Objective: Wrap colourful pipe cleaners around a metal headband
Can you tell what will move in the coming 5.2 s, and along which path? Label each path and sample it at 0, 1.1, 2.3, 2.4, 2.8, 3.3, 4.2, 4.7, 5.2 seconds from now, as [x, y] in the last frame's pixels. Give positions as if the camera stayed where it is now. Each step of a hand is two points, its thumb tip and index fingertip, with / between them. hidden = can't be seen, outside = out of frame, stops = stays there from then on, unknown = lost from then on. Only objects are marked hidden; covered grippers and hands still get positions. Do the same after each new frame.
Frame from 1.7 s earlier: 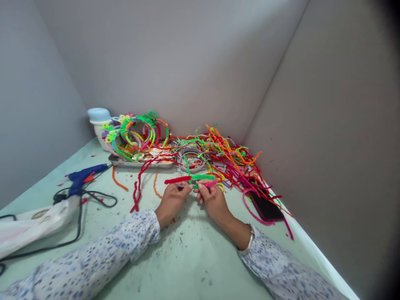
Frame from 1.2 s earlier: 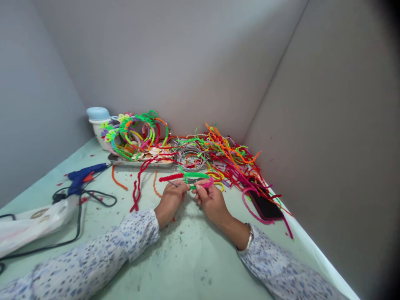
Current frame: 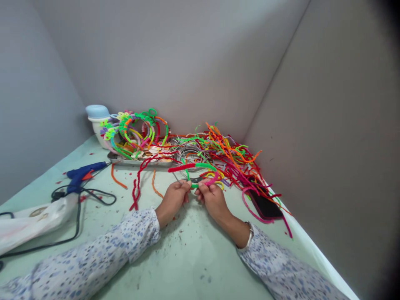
headband wrapped in red, green and pink: [200, 165] [196, 180] [194, 180] [194, 180] [194, 180] [193, 180] [191, 181] stops

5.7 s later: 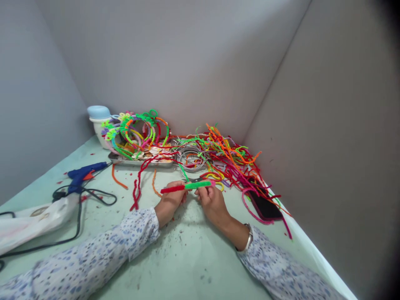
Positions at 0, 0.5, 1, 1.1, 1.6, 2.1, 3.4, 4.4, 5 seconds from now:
headband wrapped in red, green and pink: [190, 186] [189, 183] [198, 209] [199, 214] [205, 207] [206, 203] [202, 209] [199, 213] [200, 217]
green pipe cleaner: [185, 175] [184, 175] [189, 175] [189, 174] [189, 171] [189, 170] [189, 171] [195, 182] [196, 181]
left hand: [191, 185]/[188, 192] [191, 184]/[187, 193] [193, 184]/[190, 187] [192, 183]/[190, 186] [191, 184]/[194, 182] stops
right hand: [202, 187]/[197, 194] [200, 186]/[197, 193] [201, 183]/[199, 185] stops

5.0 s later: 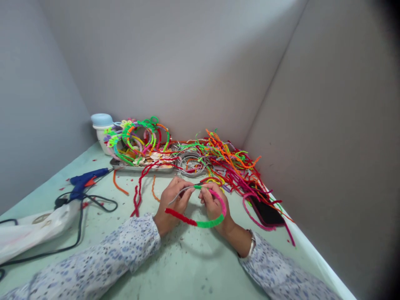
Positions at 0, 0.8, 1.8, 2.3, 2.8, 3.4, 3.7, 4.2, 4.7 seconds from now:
headband wrapped in red, green and pink: [201, 224] [209, 222] [210, 211] [205, 200] [201, 189] [199, 189] [199, 188] stops
green pipe cleaner: [197, 187] [199, 188] [186, 211] [185, 212] [191, 212] stops
left hand: [192, 188]/[195, 186] [196, 187]/[199, 190] [195, 187]/[196, 191] [194, 188]/[194, 194] [193, 191]/[192, 198] stops
right hand: [203, 188]/[201, 192] [206, 186]/[203, 190] [206, 187]/[204, 193] [203, 188]/[201, 194] [201, 190]/[199, 202] stops

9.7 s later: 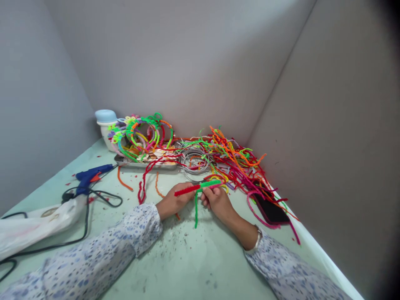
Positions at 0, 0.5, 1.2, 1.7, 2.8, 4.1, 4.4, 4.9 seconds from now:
green pipe cleaner: [196, 210] [196, 210] [197, 209] [198, 211] [202, 199] [198, 172] [194, 171] [191, 174]
left hand: [197, 191]/[195, 199] [195, 191]/[191, 198] [196, 194]/[198, 195] [197, 193]/[197, 193] [196, 191]/[197, 191] [198, 189]/[196, 195] [198, 187]/[191, 197] [195, 189]/[192, 193]

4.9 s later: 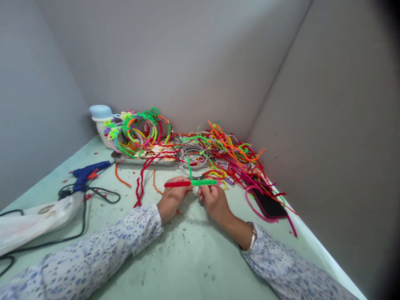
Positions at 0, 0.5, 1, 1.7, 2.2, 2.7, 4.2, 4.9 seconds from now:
headband wrapped in red, green and pink: [194, 182] [197, 184] [192, 186] [192, 186] [198, 186] [193, 188] [204, 178] [206, 184]
left hand: [194, 185]/[191, 189] [194, 183]/[193, 190] [194, 182]/[192, 189] [194, 182]/[191, 189] [195, 180]/[192, 190] [196, 179]/[191, 191] [196, 183]/[195, 182] [193, 184]/[198, 182]

